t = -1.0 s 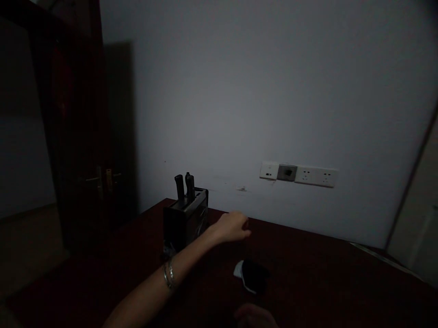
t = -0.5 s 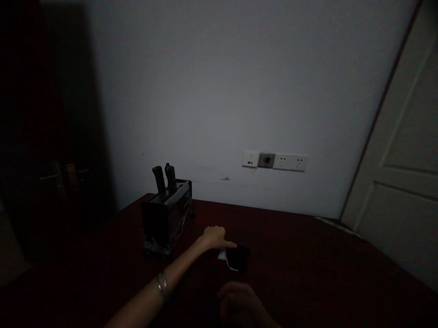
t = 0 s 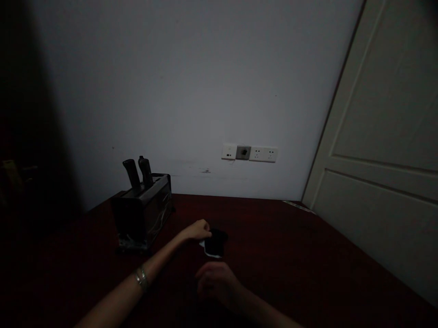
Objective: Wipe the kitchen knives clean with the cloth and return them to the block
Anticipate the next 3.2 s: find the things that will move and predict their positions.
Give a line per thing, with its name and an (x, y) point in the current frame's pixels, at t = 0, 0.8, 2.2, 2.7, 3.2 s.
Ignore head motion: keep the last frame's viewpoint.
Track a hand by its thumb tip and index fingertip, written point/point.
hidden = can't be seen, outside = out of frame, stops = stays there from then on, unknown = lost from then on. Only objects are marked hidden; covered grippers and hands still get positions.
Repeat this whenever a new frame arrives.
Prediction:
black cloth with white edge: (215, 243) (224, 233) (279, 251) (376, 321) (382, 327)
left hand: (211, 236)/(207, 237) (221, 223)/(221, 226) (262, 255)/(264, 236) outside/(348, 314) (326, 304)/(326, 284)
right hand: (206, 276)/(198, 278) (230, 236)/(228, 223) (284, 230)/(280, 223) (366, 288)/(354, 275) (324, 263)/(313, 241)

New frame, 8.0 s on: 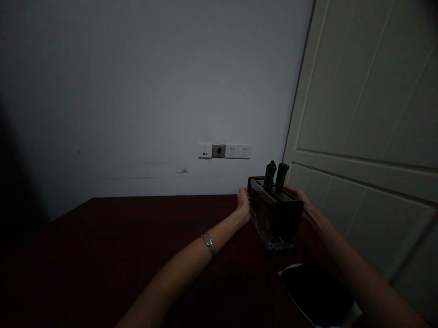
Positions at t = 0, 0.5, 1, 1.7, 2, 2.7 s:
left hand: (244, 189)/(251, 189) (183, 205)/(182, 203) (183, 229)/(185, 222) unknown
right hand: (283, 189)/(280, 189) (288, 181)/(284, 175) (200, 230)/(203, 221) stops

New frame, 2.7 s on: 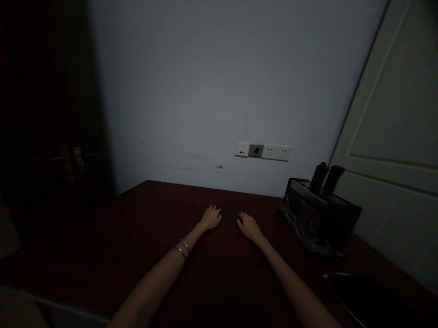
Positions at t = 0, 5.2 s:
black knife block: (320, 220) (165, 192)
left hand: (221, 216)/(221, 210) (163, 172)/(166, 172)

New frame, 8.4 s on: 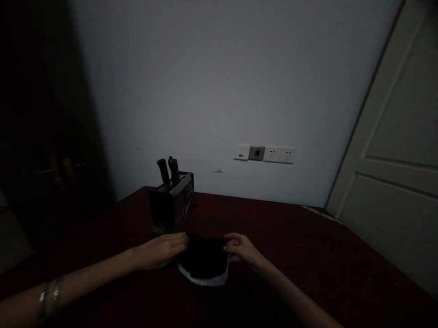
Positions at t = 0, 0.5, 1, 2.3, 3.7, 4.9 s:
black cloth with white edge: (204, 260) (140, 275) (140, 269) stops
left hand: (189, 252)/(196, 258) (114, 265)/(120, 271) unknown
right hand: (224, 249)/(225, 238) (160, 268)/(163, 251) (200, 248)/(198, 241) (254, 228)/(258, 219) (254, 226)/(255, 219) (257, 233)/(253, 227)

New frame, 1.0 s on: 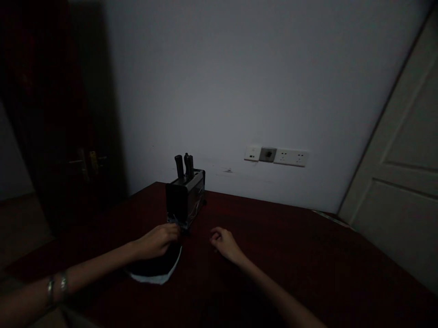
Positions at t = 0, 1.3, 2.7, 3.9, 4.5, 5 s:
right hand: (212, 241)/(209, 234) (264, 227)/(267, 219) (263, 226)/(264, 219) (267, 233)/(262, 227) stops

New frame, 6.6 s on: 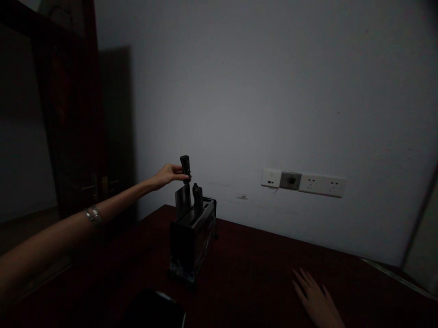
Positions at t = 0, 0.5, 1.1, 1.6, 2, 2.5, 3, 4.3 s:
cleaver with black handle: (185, 184) (183, 179) (177, 166) (196, 164) (249, 221) (272, 238) (280, 254) (281, 261)
left hand: (188, 178)/(191, 174) (187, 169)/(189, 165) (181, 149)/(184, 145) (203, 143)/(206, 136) (258, 216)/(258, 203) (281, 249)/(280, 238) (282, 258)/(287, 251) (273, 284)/(289, 272)
right hand: (297, 290)/(292, 279) (296, 291)/(292, 281) (295, 286)/(294, 272) (303, 245)/(294, 243) (315, 250)/(294, 256) (289, 255)/(267, 269) (288, 253)/(274, 258) (282, 253)/(276, 269)

